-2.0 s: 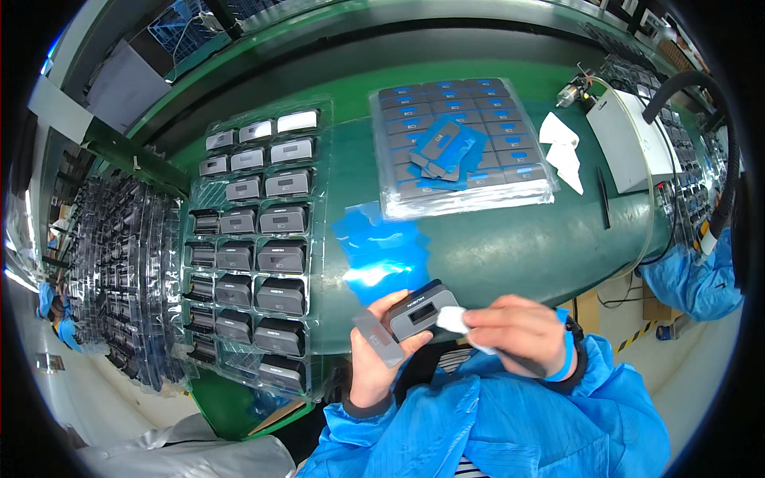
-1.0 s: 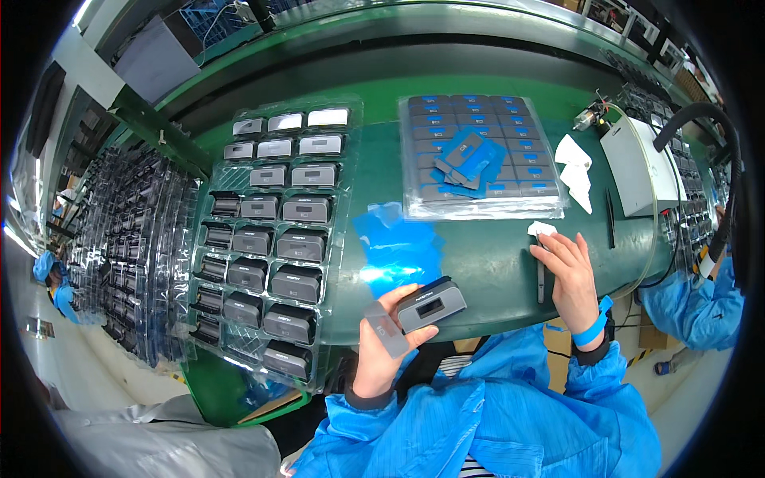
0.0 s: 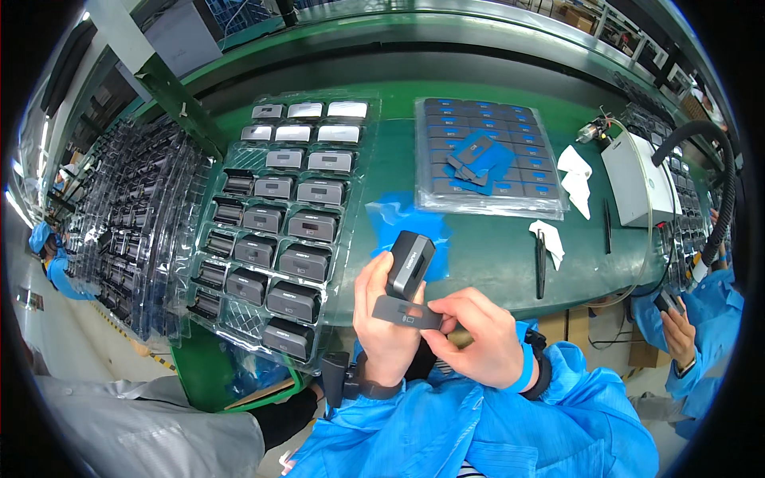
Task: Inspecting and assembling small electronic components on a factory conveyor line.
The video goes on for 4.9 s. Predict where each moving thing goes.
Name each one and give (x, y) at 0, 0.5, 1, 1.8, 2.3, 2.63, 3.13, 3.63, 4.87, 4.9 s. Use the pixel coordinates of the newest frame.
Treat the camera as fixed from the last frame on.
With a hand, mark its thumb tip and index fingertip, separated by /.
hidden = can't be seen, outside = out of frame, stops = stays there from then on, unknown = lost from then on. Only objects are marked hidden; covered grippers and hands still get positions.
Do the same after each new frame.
dark gray electronic device housing: (409, 264) (446, 288) (444, 294) (454, 294) (447, 296) (445, 296) (443, 295) (447, 290) (462, 296) (462, 296)
thin gray faceplate with slot: (408, 314) (514, 273) (485, 281) (456, 297) (446, 300) (444, 300) (443, 298) (447, 293) (462, 299) (463, 299)
left hand: (423, 284)/(388, 253) (449, 318)/(432, 269) (449, 315)/(434, 274) (456, 317)/(444, 278) (451, 315)/(438, 277) (448, 311)/(438, 280) (445, 308)/(434, 278) (451, 305)/(436, 272) (435, 291)/(452, 279) (432, 289)/(452, 276)
right hand: (427, 333)/(432, 308) (528, 288)/(535, 260) (505, 299)/(509, 272) (483, 310)/(477, 287) (468, 316)/(468, 292) (466, 319)/(466, 292) (467, 318)/(463, 285) (476, 296)/(475, 278) (483, 286)/(480, 297) (484, 284)/(480, 296)

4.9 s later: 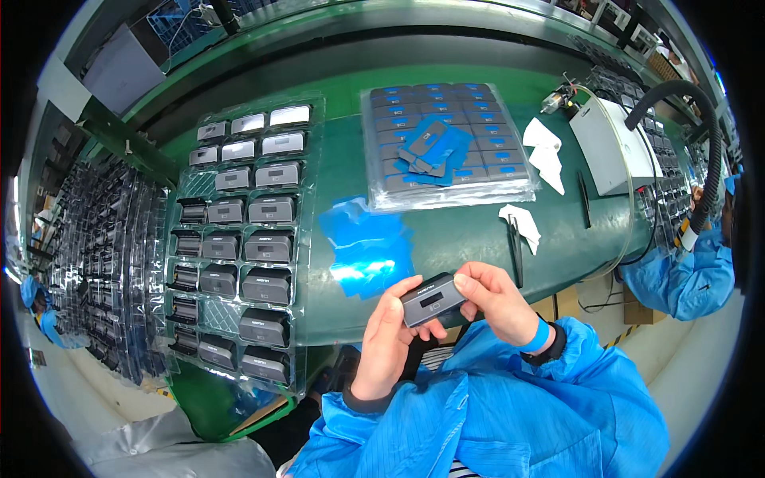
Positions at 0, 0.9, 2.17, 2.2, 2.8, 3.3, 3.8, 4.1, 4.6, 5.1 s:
dark gray electronic device housing: (433, 299) (446, 300) (381, 354) (376, 359) (344, 378) (331, 379) (319, 377) (304, 376) (276, 365) (274, 356)
thin gray faceplate with slot: (434, 301) (445, 310) (391, 364) (392, 365) (352, 388) (340, 390) (328, 387) (314, 386) (286, 377) (281, 363)
left hand: (398, 298)/(419, 279) (427, 314)/(437, 291) (381, 369)/(362, 350) (372, 373)/(354, 356) (335, 398)/(323, 364) (345, 402)/(320, 366) (328, 399)/(307, 366) (318, 392)/(287, 363) (288, 386)/(250, 348) (264, 372)/(254, 337)
right hand: (455, 283)/(452, 294) (449, 291)/(459, 302) (413, 354)/(409, 347) (408, 361)/(405, 352) (375, 383)/(368, 369) (358, 374)/(354, 370) (352, 381)/(345, 370) (330, 379)/(325, 369) (300, 375)/(278, 331) (284, 370)/(264, 341)

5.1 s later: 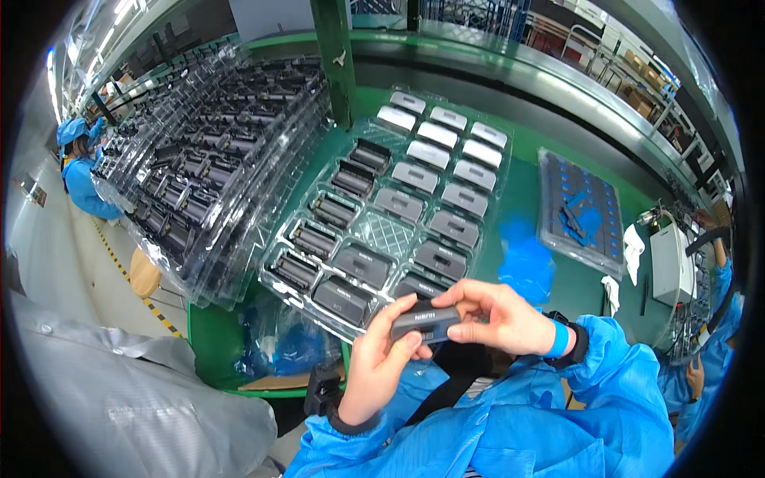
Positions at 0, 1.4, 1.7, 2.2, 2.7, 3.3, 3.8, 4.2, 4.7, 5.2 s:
dark gray electronic device housing: (426, 323) (384, 133) stops
thin gray faceplate with slot: (428, 332) (381, 136) stops
dark gray electronic device housing: (420, 287) (420, 287) (420, 287) (419, 292) (419, 280) (461, 335) (504, 324) (502, 323) (500, 322) (469, 309)
left hand: (418, 334)/(411, 298) (425, 355)/(391, 318) (424, 347)/(390, 311) unknown
right hand: (449, 336)/(434, 303) (456, 180)/(448, 161) (444, 319)/(438, 288) (429, 313)/(432, 275) (426, 293)/(425, 268) (481, 326)/(472, 317) (515, 326)/(512, 296) (510, 323)/(510, 295) (511, 325)/(508, 295) (479, 320)/(469, 276)

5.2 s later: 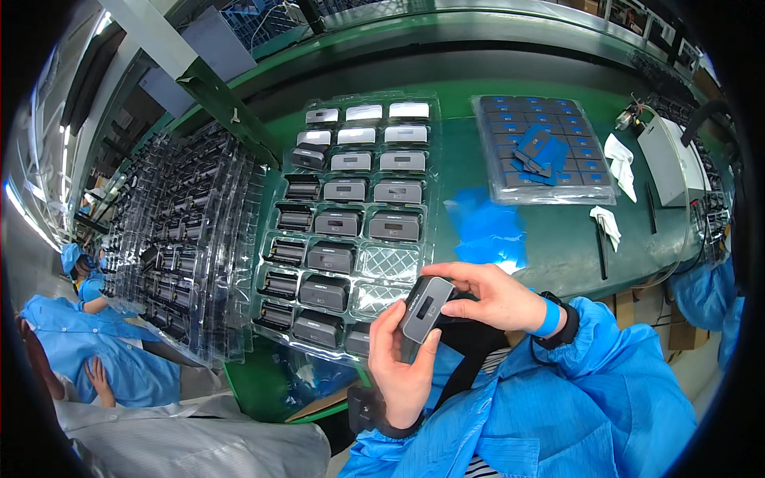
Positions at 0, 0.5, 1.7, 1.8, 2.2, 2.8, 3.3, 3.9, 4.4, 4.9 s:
dark gray electronic device housing: (427, 307) (421, 308) (411, 305) (413, 303) (407, 307) stops
left hand: (435, 335)/(402, 302) (429, 334)/(396, 305) (417, 330)/(391, 306) (355, 317)/(371, 291) (410, 334)/(384, 300) (410, 331)/(386, 295) (402, 330)/(384, 290) (405, 328)/(382, 289) (399, 330)/(382, 286) (395, 328)/(380, 281)
right hand: (445, 313)/(424, 271) (437, 313)/(419, 270) (428, 308)/(408, 267) (429, 305)/(410, 266) (429, 315)/(414, 272) (439, 325)/(427, 285) (439, 322)/(429, 285) (438, 325)/(428, 285) (435, 325)/(426, 285) (432, 333)/(426, 288)

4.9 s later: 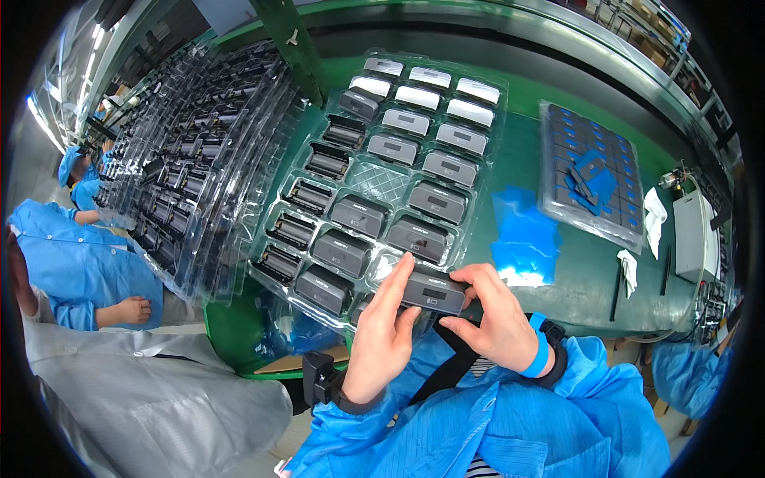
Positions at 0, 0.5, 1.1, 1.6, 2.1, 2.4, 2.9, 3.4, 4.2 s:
dark gray electronic device housing: (433, 292) (433, 291) (433, 292) (434, 291) (421, 291) (417, 284) (419, 283) (412, 286) (401, 290)
left hand: (409, 310)/(410, 256) (412, 309)/(410, 258) (409, 307)/(409, 260) (408, 307)/(406, 261) (399, 307)/(394, 261) (406, 309)/(387, 269) (424, 200)/(410, 161) (403, 301)/(385, 262) (382, 312)/(365, 278)
right hand: (446, 325)/(454, 277) (445, 324)/(457, 281) (443, 325)/(456, 283) (443, 325)/(455, 282) (435, 323)/(448, 282) (437, 309)/(439, 265) (439, 306)/(439, 264) (435, 308)/(433, 268) (425, 318)/(432, 284)

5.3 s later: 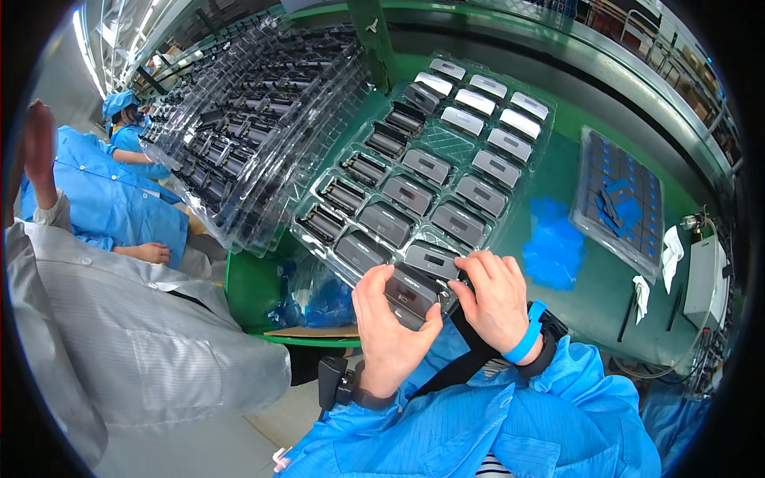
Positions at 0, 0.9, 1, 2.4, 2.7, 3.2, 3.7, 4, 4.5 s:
left hand: (430, 309)/(390, 268) (431, 307)/(389, 254) (430, 307)/(389, 254) (434, 311)/(401, 262) (427, 312)/(395, 277) (343, 292)/(324, 270) (470, 317)/(466, 299) (556, 337)/(551, 324) (534, 311)/(528, 306)
right hand: (457, 287)/(461, 262) (450, 280)/(463, 255) (449, 280)/(463, 255) (478, 301)/(480, 270) (495, 311)/(498, 280) unknown

